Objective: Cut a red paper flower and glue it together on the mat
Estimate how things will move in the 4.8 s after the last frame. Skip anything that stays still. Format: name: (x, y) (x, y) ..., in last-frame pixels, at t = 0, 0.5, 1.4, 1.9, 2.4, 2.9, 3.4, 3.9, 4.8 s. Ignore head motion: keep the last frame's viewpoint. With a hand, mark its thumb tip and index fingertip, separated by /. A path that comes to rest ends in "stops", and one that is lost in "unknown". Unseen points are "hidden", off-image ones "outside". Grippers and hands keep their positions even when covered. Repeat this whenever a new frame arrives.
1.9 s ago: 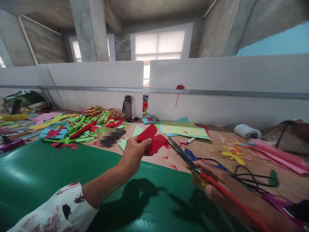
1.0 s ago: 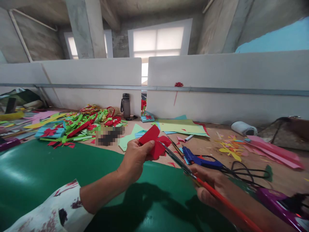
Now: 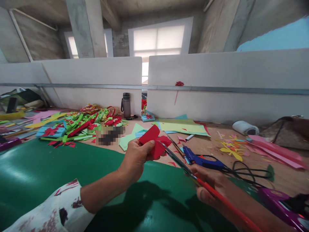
right hand: (191, 188)/(184, 184) (190, 189)/(184, 183) (190, 187)/(182, 180) (190, 187)/(184, 179) (190, 187)/(185, 180) (190, 188)/(189, 188) (191, 190)/(188, 187) (190, 188)/(184, 183) (188, 183)/(185, 177)

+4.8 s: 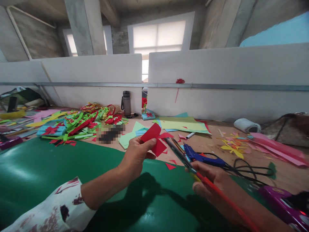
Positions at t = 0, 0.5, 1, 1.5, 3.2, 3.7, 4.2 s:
left hand: (158, 139)/(156, 140) (159, 141)/(155, 146) (159, 140)/(153, 144) (158, 138)/(155, 140) (157, 138)/(152, 142) (159, 140)/(158, 144) (160, 142)/(158, 146)
right hand: (188, 181)/(186, 175) (190, 182)/(184, 170) (196, 183)/(181, 167) (193, 185)/(181, 175) (192, 190)/(182, 175) (195, 190)/(180, 177) (193, 186)/(185, 185)

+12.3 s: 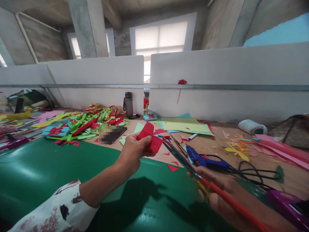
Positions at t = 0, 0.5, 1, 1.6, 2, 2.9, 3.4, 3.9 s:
red paper flower cutout: (152, 137) (153, 139) (154, 141) stops
scissors with red and yellow handles: (201, 179) (200, 182) (200, 182) (199, 183) stops
left hand: (154, 136)/(153, 138) (156, 139)/(155, 139) (158, 140)/(158, 141) (161, 142)/(160, 143) (162, 142)/(161, 144) (161, 142)/(160, 143) stops
right hand: (208, 195)/(187, 182) (200, 193)/(187, 185) unknown

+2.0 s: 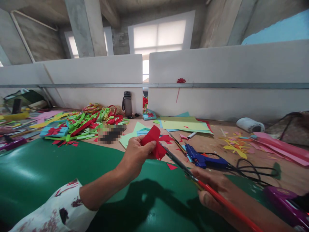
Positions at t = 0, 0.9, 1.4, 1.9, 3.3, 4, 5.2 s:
red paper flower cutout: (154, 142) (154, 142) (154, 142) (155, 142) (155, 142) (155, 142) (168, 152)
scissors with red and yellow handles: (197, 181) (197, 182) (197, 182) (197, 182) (197, 181) (197, 181) (215, 168)
left hand: (161, 141)/(160, 142) (160, 141)/(159, 142) (160, 141)/(159, 141) (160, 141)/(159, 140) (159, 141)/(158, 141) (160, 142)/(160, 142) (167, 149)/(168, 158)
right hand: (193, 197)/(185, 186) (192, 195)/(188, 188) (193, 195)/(187, 187) (192, 196)/(188, 188) (193, 193)/(188, 187) (193, 192)/(187, 186) (194, 167)/(199, 161)

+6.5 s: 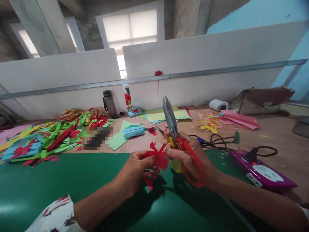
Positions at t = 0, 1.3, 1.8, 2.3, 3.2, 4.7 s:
red paper flower cutout: (156, 155) (135, 128) (139, 131) (141, 133) (141, 134) (144, 135)
scissors with red and yellow handles: (178, 144) hidden hidden (175, 159) (177, 160) (175, 166)
left hand: (160, 156)/(160, 160) (134, 135)/(134, 133) (139, 137)/(137, 137) (140, 137)/(140, 136) (140, 138)/(139, 136) (143, 140)/(142, 141)

